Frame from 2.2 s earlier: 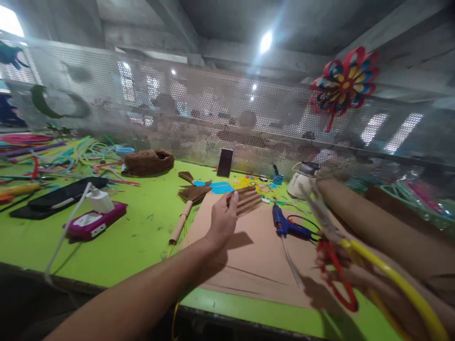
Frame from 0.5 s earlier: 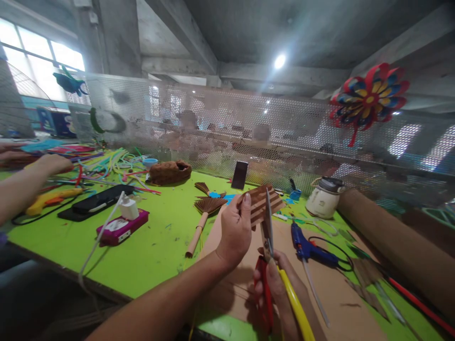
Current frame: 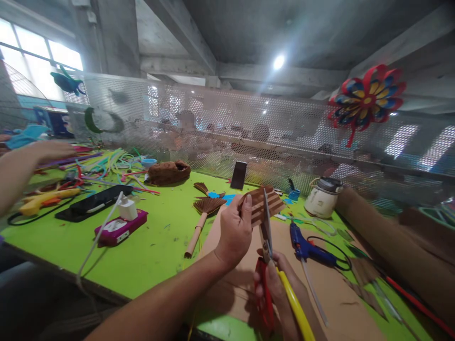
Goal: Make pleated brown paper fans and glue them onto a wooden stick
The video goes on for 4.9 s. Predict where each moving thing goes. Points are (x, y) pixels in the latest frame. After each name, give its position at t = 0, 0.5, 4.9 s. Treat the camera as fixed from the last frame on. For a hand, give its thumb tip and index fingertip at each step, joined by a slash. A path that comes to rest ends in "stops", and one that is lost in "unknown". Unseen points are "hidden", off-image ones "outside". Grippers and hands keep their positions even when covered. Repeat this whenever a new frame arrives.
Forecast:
scissors with red and yellow handles: (270, 258) (272, 261) (375, 279)
pleated brown paper piece: (260, 204) (260, 204) (277, 237)
left hand: (251, 198)/(257, 205) (251, 200)/(253, 208) (282, 237)/(284, 238)
right hand: (264, 258)/(254, 256) (268, 261)/(256, 257) (381, 280)/(386, 273)

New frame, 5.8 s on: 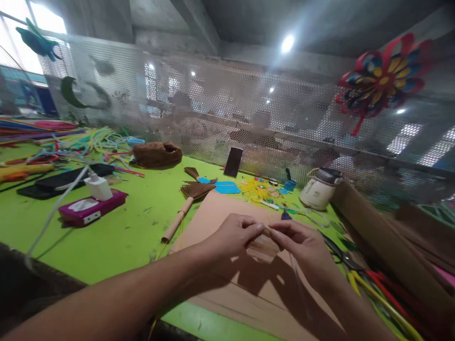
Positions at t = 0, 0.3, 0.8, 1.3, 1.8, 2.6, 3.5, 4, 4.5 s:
pleated brown paper piece: (263, 244) (268, 243) (268, 244) (270, 248) (267, 243) (272, 252) (273, 250) (269, 244) (272, 243)
left hand: (269, 230)/(266, 242) (270, 224)/(264, 240) (272, 229)/(271, 234) (267, 235)/(268, 242) (263, 231)/(265, 242) (271, 254)/(279, 254) (283, 254)/(287, 262) (274, 243)/(275, 253) (276, 252)/(277, 257)
right hand: (272, 234)/(270, 232) (282, 235)/(280, 230) (280, 237)/(277, 235) (281, 234)/(285, 243) (279, 236)/(276, 216) (273, 235)/(275, 217) (277, 236)/(280, 212) (274, 238)/(275, 215) (275, 236)/(281, 209)

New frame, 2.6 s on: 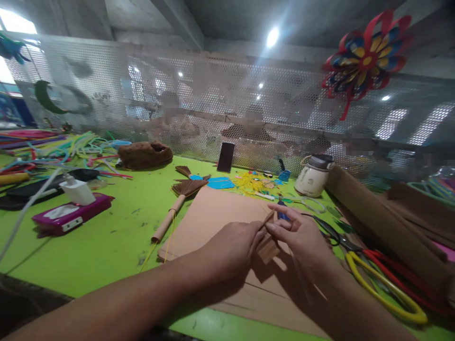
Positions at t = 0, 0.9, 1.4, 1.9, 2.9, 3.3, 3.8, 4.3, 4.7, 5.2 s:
pleated brown paper piece: (267, 241) (266, 238) (262, 233) (265, 231) (266, 224) (270, 224) (271, 221) (280, 218) (280, 219) (276, 221)
left hand: (265, 243)/(274, 243) (276, 241)/(281, 249) (266, 231)/(269, 241) (270, 240)/(271, 245) (270, 239)/(274, 240) (271, 241)/(269, 242) (271, 227)/(269, 246) (278, 232)/(277, 253) (278, 232)/(276, 253) (271, 230)/(269, 251)
right hand: (266, 223)/(268, 206) (269, 224)/(272, 200) (267, 226)/(267, 204) (267, 223)/(274, 197) (265, 224)/(271, 201) (267, 221)/(272, 231) (272, 218)/(271, 225) (274, 226)/(275, 226) (273, 224)/(275, 227) (273, 216)/(271, 225)

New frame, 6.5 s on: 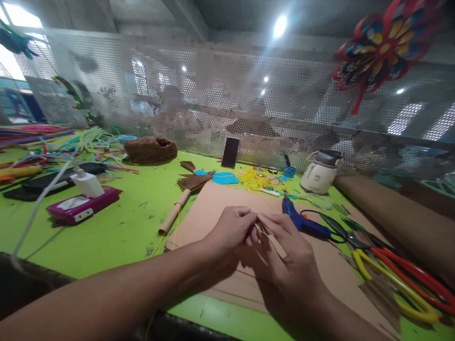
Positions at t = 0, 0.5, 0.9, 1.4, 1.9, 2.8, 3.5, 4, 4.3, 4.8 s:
pleated brown paper piece: (260, 225) (273, 211) (281, 214) (283, 212) (282, 205) (277, 215) (262, 201) (259, 200) (258, 199) (264, 202)
left hand: (258, 221)/(257, 233) (258, 229)/(262, 237) (270, 228)/(265, 241) (272, 228)/(268, 243) (271, 225)/(268, 235) (284, 234)/(279, 251) (269, 215)/(271, 230) (266, 214)/(265, 224) (264, 214)/(262, 223) (268, 217)/(267, 228)
right hand: (266, 236)/(256, 218) (265, 224)/(261, 225) (269, 216)/(271, 232) (282, 206)/(289, 225) (307, 197)/(297, 196) (284, 208)/(278, 214) (274, 213)/(269, 223) (271, 217)/(266, 226) (267, 221)/(263, 233) (274, 213)/(273, 227)

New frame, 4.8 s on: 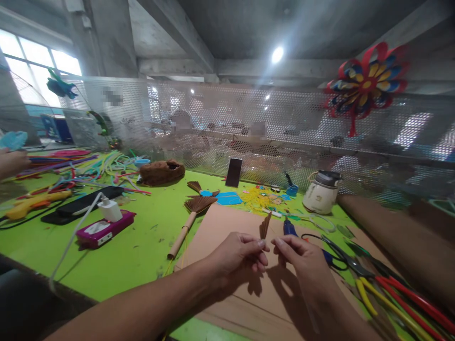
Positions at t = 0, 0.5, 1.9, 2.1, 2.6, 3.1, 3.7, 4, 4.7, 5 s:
pleated brown paper piece: (264, 228) (277, 237) (247, 203) (231, 191) (277, 254) (269, 242) (260, 236) (257, 234) (251, 229) (253, 234)
pleated brown paper piece: (356, 249) (356, 249) (356, 249) (356, 249) (356, 249) (356, 249) (356, 249) (363, 240) (278, 255) (273, 254)
left hand: (268, 244)/(268, 255) (278, 257)/(278, 268) (251, 216)/(252, 226) (232, 206)/(230, 214) (279, 273)/(271, 283) (281, 264)/(280, 260) (272, 245)/(269, 251) (270, 245)/(264, 248) (264, 230)/(265, 244) (272, 245)/(263, 255)
right hand: (274, 240)/(275, 253) (276, 237)/(279, 253) (274, 245)/(273, 257) (270, 248)/(270, 259) (279, 236)/(279, 245) (284, 231)/(281, 236) (362, 245)/(368, 247) (363, 248)/(367, 248) (281, 245)/(285, 255) (273, 247)/(268, 248)

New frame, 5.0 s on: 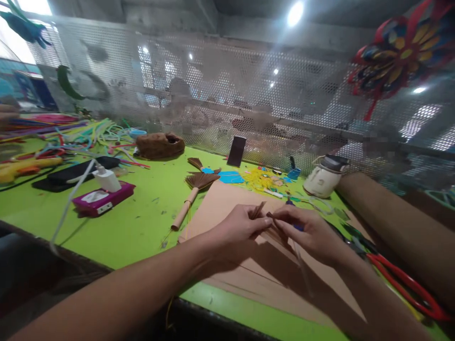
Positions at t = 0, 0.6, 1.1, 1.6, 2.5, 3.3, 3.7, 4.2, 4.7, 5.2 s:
pleated brown paper piece: (258, 210) (265, 215) (264, 227) hidden hidden hidden hidden hidden (267, 223) (265, 218)
pleated brown paper piece: (279, 230) (283, 226) (287, 227) (282, 222) (285, 219) (288, 217) (286, 215) (285, 215) (297, 213) (304, 211)
left hand: (278, 221)/(267, 230) (274, 220)/(260, 232) (271, 231)/(275, 238) (268, 222)/(269, 233) (268, 228)/(271, 238) (272, 231)/(276, 240) (270, 233)/(271, 241) (270, 230)/(269, 240) (281, 228)/(283, 245) (283, 225)/(282, 249)
right hand: (278, 223)/(272, 224) (283, 225)/(276, 226) (283, 225)/(279, 229) (282, 224)/(278, 204) (282, 220)/(279, 207) (281, 218)/(283, 194) (281, 217)/(284, 196) (275, 217)/(282, 194) (278, 221)/(278, 224) (280, 217)/(283, 224)

